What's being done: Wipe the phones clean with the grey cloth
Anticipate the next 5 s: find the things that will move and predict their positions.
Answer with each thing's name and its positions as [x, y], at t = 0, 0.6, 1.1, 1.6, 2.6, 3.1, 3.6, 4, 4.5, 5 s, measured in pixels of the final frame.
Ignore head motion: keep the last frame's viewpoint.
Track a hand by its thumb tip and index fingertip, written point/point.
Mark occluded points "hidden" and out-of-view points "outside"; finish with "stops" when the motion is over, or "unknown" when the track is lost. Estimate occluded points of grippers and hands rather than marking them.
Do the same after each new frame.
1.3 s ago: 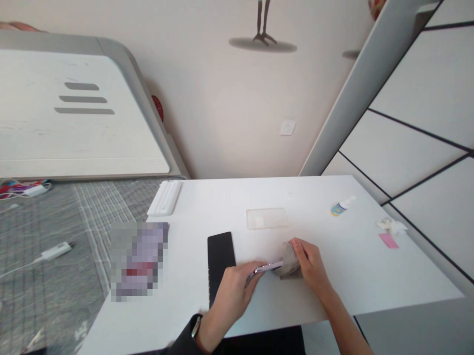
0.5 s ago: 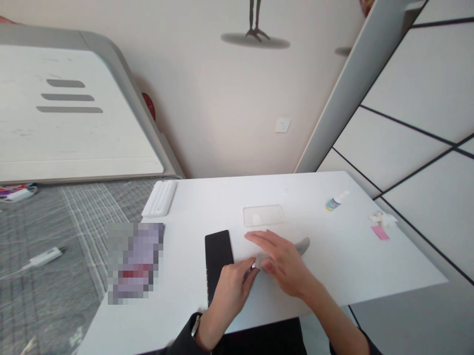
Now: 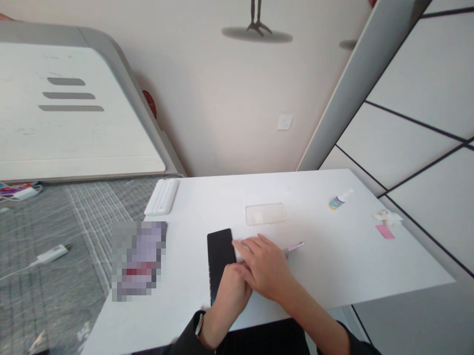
light purple phone: [285, 251] [288, 246] [285, 246] [288, 249] [283, 251] [257, 269] [265, 266] [260, 267] [278, 260] [280, 261]
grey cloth: [284, 255] [267, 265] [264, 265] [266, 275] [273, 271] [276, 269] [286, 261] [279, 265] [271, 266] [266, 264]
left hand: [264, 267]/[260, 264] [253, 270]/[261, 270] [260, 269]/[261, 270] [253, 273]/[262, 272] [261, 269]/[255, 273] [256, 272]/[265, 273] [262, 268]/[268, 265] [261, 268]/[269, 265] [257, 270]/[265, 267] [254, 273]/[261, 273]
right hand: [238, 260]/[236, 242] [244, 256]/[245, 238] [238, 259]/[241, 238] [247, 258]/[248, 239] [221, 283]/[226, 250] [276, 239]/[273, 226] [270, 261]/[267, 262] [289, 250]/[277, 244] [267, 262]/[262, 264] [255, 264]/[261, 254]

